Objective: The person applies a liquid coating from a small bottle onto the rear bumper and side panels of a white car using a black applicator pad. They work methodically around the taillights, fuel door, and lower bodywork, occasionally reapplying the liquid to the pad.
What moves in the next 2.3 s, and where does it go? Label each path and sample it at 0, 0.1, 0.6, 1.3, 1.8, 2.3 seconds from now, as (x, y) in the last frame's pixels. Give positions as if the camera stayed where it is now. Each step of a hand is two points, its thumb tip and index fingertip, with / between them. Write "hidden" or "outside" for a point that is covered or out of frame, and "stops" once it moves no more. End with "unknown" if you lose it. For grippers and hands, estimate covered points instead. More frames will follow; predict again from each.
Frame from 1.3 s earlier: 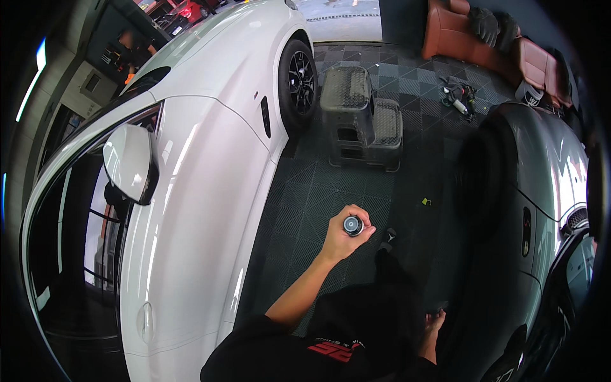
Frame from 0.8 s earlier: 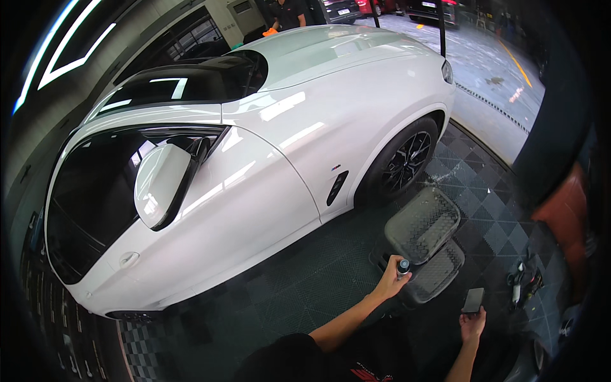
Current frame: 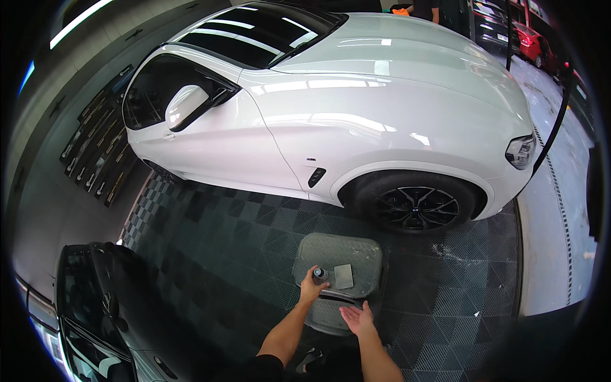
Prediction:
left hand: (329, 285)/(316, 267) (326, 289)/(307, 276) (393, 343)/(388, 340) (469, 278)/(467, 285) (494, 235)/(494, 240) (487, 245)/(490, 252)
right hand: (368, 300)/(351, 306) (407, 322)/(390, 326) (493, 372)/(484, 375) (534, 281)/(526, 289) (541, 215)/(539, 221) (536, 216)/(533, 221)

